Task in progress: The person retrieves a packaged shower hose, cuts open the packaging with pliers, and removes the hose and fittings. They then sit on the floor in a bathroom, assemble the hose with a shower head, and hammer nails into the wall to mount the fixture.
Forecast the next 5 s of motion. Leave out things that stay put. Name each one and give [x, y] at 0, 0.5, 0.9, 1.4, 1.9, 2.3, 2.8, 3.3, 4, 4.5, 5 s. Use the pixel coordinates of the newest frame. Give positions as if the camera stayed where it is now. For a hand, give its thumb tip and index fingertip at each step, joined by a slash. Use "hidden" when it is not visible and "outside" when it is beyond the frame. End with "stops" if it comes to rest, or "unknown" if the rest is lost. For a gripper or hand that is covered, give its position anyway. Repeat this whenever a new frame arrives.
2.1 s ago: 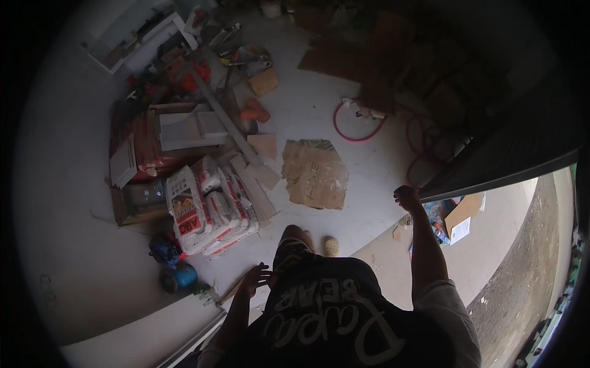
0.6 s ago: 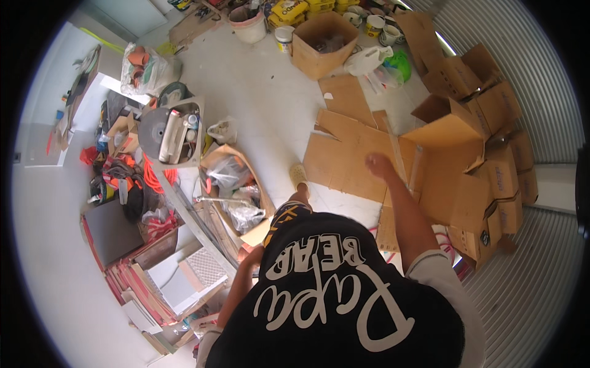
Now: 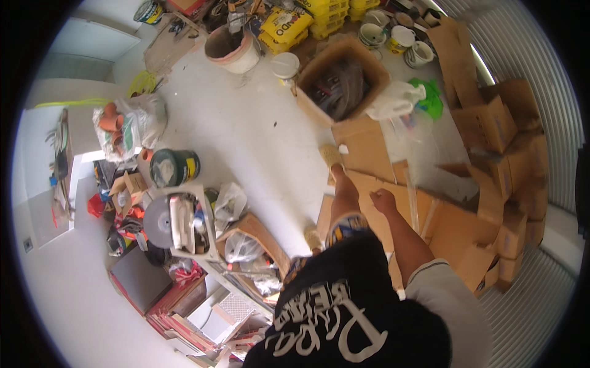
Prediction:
blue and clear blister package: hidden [332, 89] [337, 90] [356, 60] hidden hidden hidden [293, 345] outside outside outside
coiled metal shower hose with fittings: hidden hidden hidden [348, 63] hidden hidden hidden [294, 344] outside outside outside
left hand: [286, 294]/[289, 292] [304, 253]/[304, 257] [295, 252]/[295, 259] [259, 212]/[251, 207] [353, 337]/[357, 324] [330, 351]/[335, 344] outside outside outside outside outside
right hand: [369, 193]/[373, 199] [325, 109]/[324, 110] [322, 109]/[320, 109] [369, 75]/[375, 76] [400, 266]/[405, 265] [353, 319]/[355, 318] [306, 339]/[303, 338] [290, 348]/[285, 346] outside outside outside

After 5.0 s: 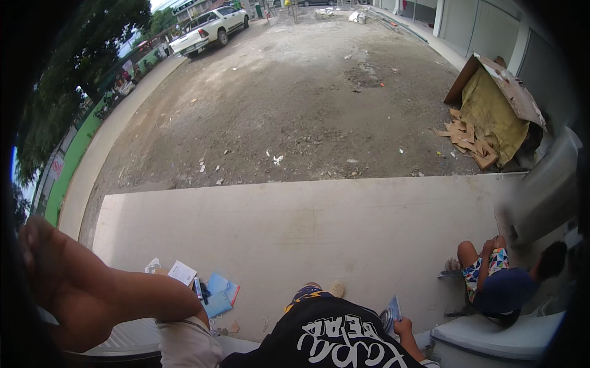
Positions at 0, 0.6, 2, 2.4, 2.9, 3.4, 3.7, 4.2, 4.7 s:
blue and clear blister package: [392, 316] [443, 160] [520, 129] [526, 122] [543, 133] [551, 146] [555, 153] [563, 165] [565, 165]
coiled metal shower hose with fittings: [388, 318] [438, 162] [517, 127] [525, 120] [542, 131] [550, 144] [554, 151] [562, 163] [565, 163]
right hand: [394, 320]/[397, 320] [461, 171]/[456, 175] [517, 186]/[514, 187] [531, 156]/[530, 161] [536, 181]/[536, 185] [546, 189]/[544, 189] [558, 189]/[557, 191] [555, 200]/[555, 199] [566, 199]/[565, 199]

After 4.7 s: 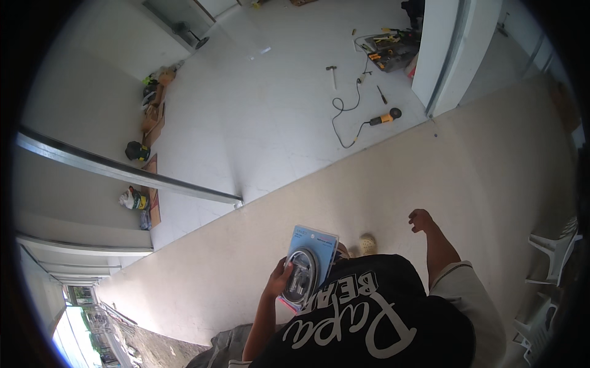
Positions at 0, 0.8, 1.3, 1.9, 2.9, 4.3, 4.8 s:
blue and clear blister package: [308, 267] [255, 101] [244, 61] [282, 11] [355, 13] stops
coiled metal shower hose with fittings: [301, 275] [249, 103] [265, 46] [278, 11] [353, 11] stops
yellow-handled cutting snips: hidden [390, 30] [390, 30] [390, 30] [391, 31] [362, 22] [360, 21]
left hand: [290, 263]/[291, 260] [251, 89]/[249, 102] [245, 58]/[250, 67] [284, 5]/[282, 13] [359, 9]/[355, 10] stops
right hand: [414, 222]/[410, 219] [369, 152]/[367, 155] [306, 39]/[305, 41] [343, 38]/[342, 40] [385, 31]/[390, 37] [359, 23]/[362, 28] [357, 24]/[362, 26]

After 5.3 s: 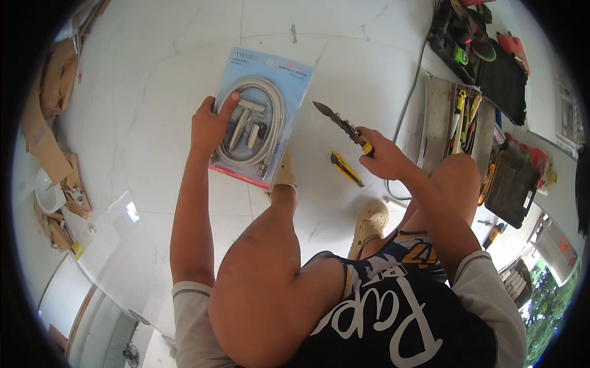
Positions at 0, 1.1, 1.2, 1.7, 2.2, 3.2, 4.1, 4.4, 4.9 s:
blue and clear blister package: [260, 118] [273, 133] [278, 136] [282, 135] [293, 132] [289, 132] [293, 128] [291, 131] [301, 129]
coiled metal shower hose with fittings: [251, 124] [265, 140] [269, 144] [272, 142] [282, 140] [279, 139] [283, 134] [283, 139] [291, 138]
yellow-handled cutting snips: [350, 132] [348, 142] [347, 142] [346, 137] [347, 130] [343, 123] [351, 116] [347, 115] [346, 117]
left hand: [242, 95]/[222, 111] [264, 110]/[245, 113] [270, 115]/[252, 115] [278, 114]/[262, 114] [288, 110]/[272, 110] [287, 116]/[270, 110] [303, 113]/[282, 105] [298, 111]/[281, 108] [288, 89]/[286, 105]
right hand: [365, 157]/[359, 129] [360, 167]/[362, 155] [357, 166]/[358, 153] [356, 160]/[357, 151] [358, 157]/[356, 146] [351, 148]/[353, 142] [351, 138]/[356, 125] [344, 138]/[347, 129] [340, 145]/[350, 135]

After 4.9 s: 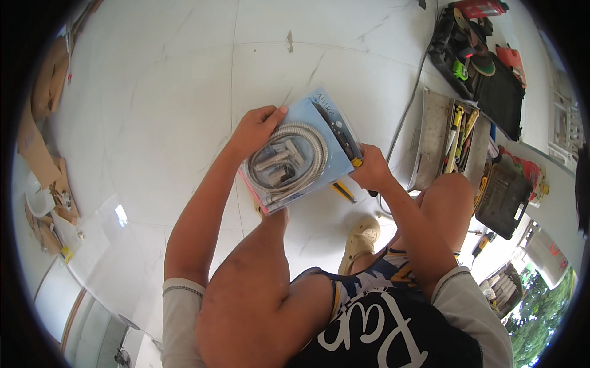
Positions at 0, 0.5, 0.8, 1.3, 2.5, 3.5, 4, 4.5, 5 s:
blue and clear blister package: [297, 152] [291, 156] [292, 155] [286, 158] [288, 157] [304, 121] [278, 114] [280, 128] [287, 129]
coiled metal shower hose with fittings: [287, 161] [279, 164] [282, 163] [276, 165] [286, 161] [310, 122] [287, 114] [294, 128] [309, 127]
yellow-handled cutting snips: [344, 142] [345, 139] [347, 136] [341, 137] [366, 126] stops
narrow blue packaging strip: hidden hidden hidden hidden [368, 109] [391, 134] stops
wooden-handled hammer: [454, 145] [454, 145] [454, 145] [454, 145] [454, 145] [454, 145] [451, 137] [452, 131] [459, 130]
left hand: [285, 111]/[282, 126] [291, 107]/[280, 124] [294, 104]/[280, 122] [291, 107]/[275, 123] [302, 114]/[282, 125] [313, 77]/[303, 77] [285, 70]/[272, 68] [288, 102]/[276, 78] [295, 151]/[296, 91]
right hand: [337, 170]/[347, 158] [341, 157]/[351, 132] [338, 161]/[344, 151] [331, 157]/[337, 156] [361, 140]/[377, 120] [454, 142]/[454, 149] [437, 157]/[446, 159] [442, 148]/[455, 154] [451, 148]/[455, 149]

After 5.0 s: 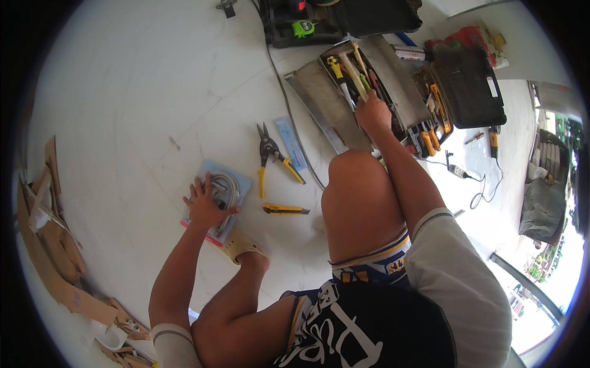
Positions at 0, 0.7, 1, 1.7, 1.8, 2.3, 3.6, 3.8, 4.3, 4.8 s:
blue and clear blister package: [219, 201] [203, 187] [215, 194] [213, 219] [213, 220] [201, 238] [190, 197] [281, 199] [296, 213] [296, 213]
coiled metal shower hose with fittings: [221, 195] [189, 188] [196, 200] [190, 228] [194, 226] [207, 221] [213, 172] stops
wooden-handled hammer: [354, 77] [238, 98] [240, 108] stops
yellow and black handled chisel: [337, 73] [337, 73] [337, 73] [337, 73] [337, 73] [337, 73] [349, 65] [350, 63] [276, 106] [218, 163]
left hand: [236, 210]/[206, 172] [208, 204]/[174, 166] [219, 213]/[186, 174] [216, 237]/[185, 201] [216, 239]/[185, 203] [210, 247]/[187, 206] [186, 199]/[155, 188] [275, 218]/[237, 180] [234, 193]/[219, 161] [232, 197]/[209, 169]
right hand: [360, 100]/[369, 95] [251, 111]/[261, 105] [222, 171]/[220, 167] [213, 198]/[217, 187] [215, 205]/[225, 187] [224, 197]/[228, 191] [345, 74]/[362, 70] [349, 73]/[361, 71] [281, 114]/[291, 118] [229, 172]/[232, 159]

